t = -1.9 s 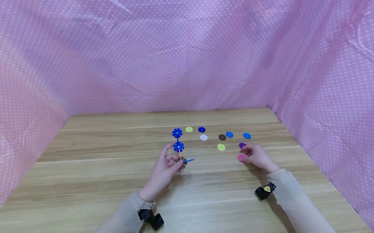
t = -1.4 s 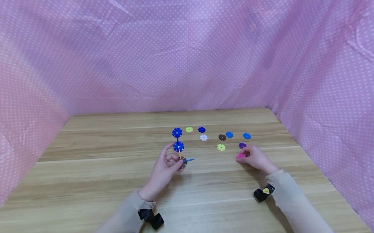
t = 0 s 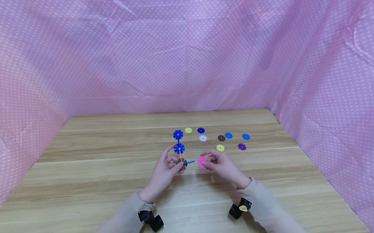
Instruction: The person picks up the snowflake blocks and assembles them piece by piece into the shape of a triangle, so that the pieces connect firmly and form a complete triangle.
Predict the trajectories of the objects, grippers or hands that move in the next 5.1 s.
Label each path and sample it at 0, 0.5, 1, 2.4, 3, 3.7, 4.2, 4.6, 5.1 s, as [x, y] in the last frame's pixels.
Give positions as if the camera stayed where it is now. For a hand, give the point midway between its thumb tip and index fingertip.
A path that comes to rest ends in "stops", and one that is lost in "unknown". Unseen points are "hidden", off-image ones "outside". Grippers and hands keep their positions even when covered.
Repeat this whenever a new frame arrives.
pink snowflake block: [203, 162] [200, 160] [199, 162] [197, 162] [193, 162] stops
left hand: [178, 154] [178, 155] [179, 155] [178, 156] [172, 155] stops
right hand: [201, 162] [198, 161] [197, 162] [195, 163] [208, 156] [219, 145] [218, 147] [217, 149] [219, 152]

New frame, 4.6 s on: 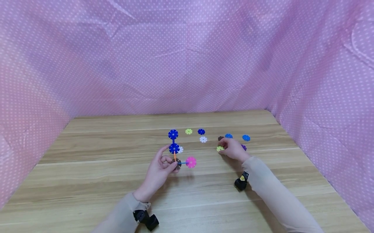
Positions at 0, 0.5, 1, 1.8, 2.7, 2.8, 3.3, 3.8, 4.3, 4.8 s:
multicolored snowflake block assembly: [174, 150] [174, 149] [174, 149] [175, 149] [177, 149] [177, 150] [177, 150] [174, 150] [160, 147] [142, 140]
pink snowflake block: [191, 162] [191, 162] [191, 162] [192, 160] [194, 162] [194, 162] [194, 164] [191, 164] [177, 159] [161, 149]
yellow snowflake block: [220, 150] [222, 153] [214, 157] [203, 158] [201, 159] [201, 160] [201, 163] [198, 163] [185, 158] [169, 147]
left hand: [171, 155] [171, 155] [171, 155] [172, 154] [174, 155] [175, 155] [175, 157] [172, 157] [157, 153] [140, 146]
right hand: [218, 150] [219, 152] [214, 158] [203, 161] [201, 162] [201, 163] [201, 166] [196, 166] [194, 157] [182, 149]

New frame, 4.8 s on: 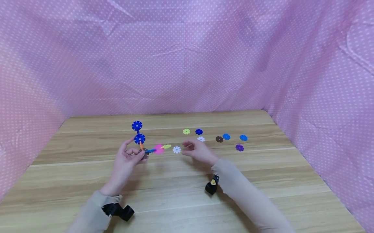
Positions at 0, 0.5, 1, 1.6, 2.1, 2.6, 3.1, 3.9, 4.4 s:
multicolored snowflake block assembly: [140, 140] [133, 137] [135, 138] [140, 140] [150, 143] [159, 147] [162, 148] stops
pink snowflake block: [159, 150] [153, 144] [154, 144] [158, 148] [168, 154] [176, 158] [180, 161] stops
yellow snowflake block: [167, 147] [161, 141] [162, 141] [166, 145] [176, 152] [184, 157] [188, 159] stops
white snowflake block: [177, 150] [177, 149] [178, 152] [185, 153] [192, 155] [196, 156] stops
left hand: [137, 146] [130, 143] [132, 143] [137, 145] [148, 150] [155, 154] [159, 155] stops
right hand: [180, 150] [173, 150] [175, 154] [183, 155] [190, 154] [194, 155] stops

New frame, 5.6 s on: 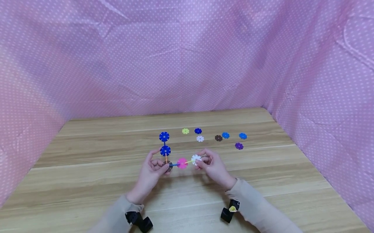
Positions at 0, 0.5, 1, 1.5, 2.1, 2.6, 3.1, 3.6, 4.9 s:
multicolored snowflake block assembly: [165, 151] [167, 151] [167, 151] [168, 156] [171, 163] [171, 164] [171, 164] [171, 164] [168, 163]
pink snowflake block: [182, 164] [183, 163] [182, 164] [183, 167] [187, 172] [188, 171] [188, 171] hidden hidden
yellow snowflake block: [189, 162] [190, 162] [189, 164] [190, 166] [194, 170] [194, 170] [194, 170] [194, 171] [189, 166]
white snowflake block: [196, 160] [197, 159] [196, 163] [195, 166] [200, 169] [201, 169] [201, 169] [200, 172] [196, 166]
purple snowflake block: [239, 146] [239, 146] [239, 146] [239, 146] [239, 146] [239, 146] [239, 146] [237, 147] [203, 164]
left hand: [163, 159] [165, 158] [163, 157] [163, 160] [163, 166] [172, 157] [198, 168] [198, 173] [192, 171]
right hand: [194, 161] [195, 161] [195, 163] [196, 166] [200, 169] [219, 152] [238, 144] [233, 150] [202, 165]

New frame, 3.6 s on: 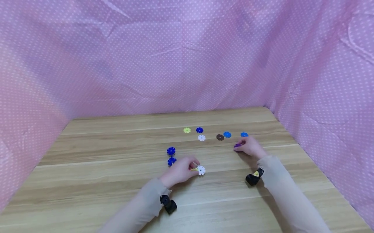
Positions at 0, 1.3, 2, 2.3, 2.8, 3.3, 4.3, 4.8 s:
multicolored snowflake block assembly: [172, 162] [168, 161] [169, 161] [168, 162] [168, 163] [169, 164] [176, 170] [176, 171]
pink snowflake block: hidden hidden [179, 168] [179, 168] [182, 170] [184, 172] [192, 181] [192, 182]
yellow snowflake block: [195, 170] [190, 165] [189, 168] [188, 168] [189, 170] [192, 170] [199, 180] [199, 180]
white snowflake block: [201, 170] [196, 165] [195, 168] [194, 169] [195, 170] [199, 169] [206, 179] [206, 180]
purple snowflake block: [238, 146] [203, 162] [201, 165] [200, 166] [200, 167] [204, 166] [212, 177] [213, 178]
left hand: [198, 171] [192, 169] [191, 172] [190, 173] [190, 173] [178, 157] [171, 157] [172, 159]
right hand: [234, 149] [203, 164] [202, 168] [201, 169] [200, 170] [205, 171] [215, 173] [242, 135]

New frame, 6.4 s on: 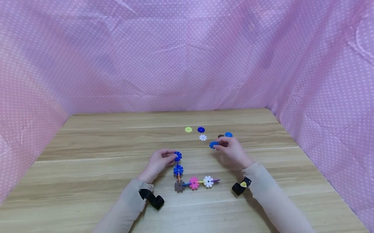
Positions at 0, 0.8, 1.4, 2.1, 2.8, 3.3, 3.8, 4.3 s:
light blue snowflake block: [214, 145] [194, 153] [189, 149] [186, 154] [184, 154] stops
left hand: [175, 156] [180, 154] [180, 150] [180, 155] [175, 155] stops
right hand: [213, 147] [194, 156] [189, 152] [188, 156] [202, 150] [219, 137] [222, 135] [217, 139]

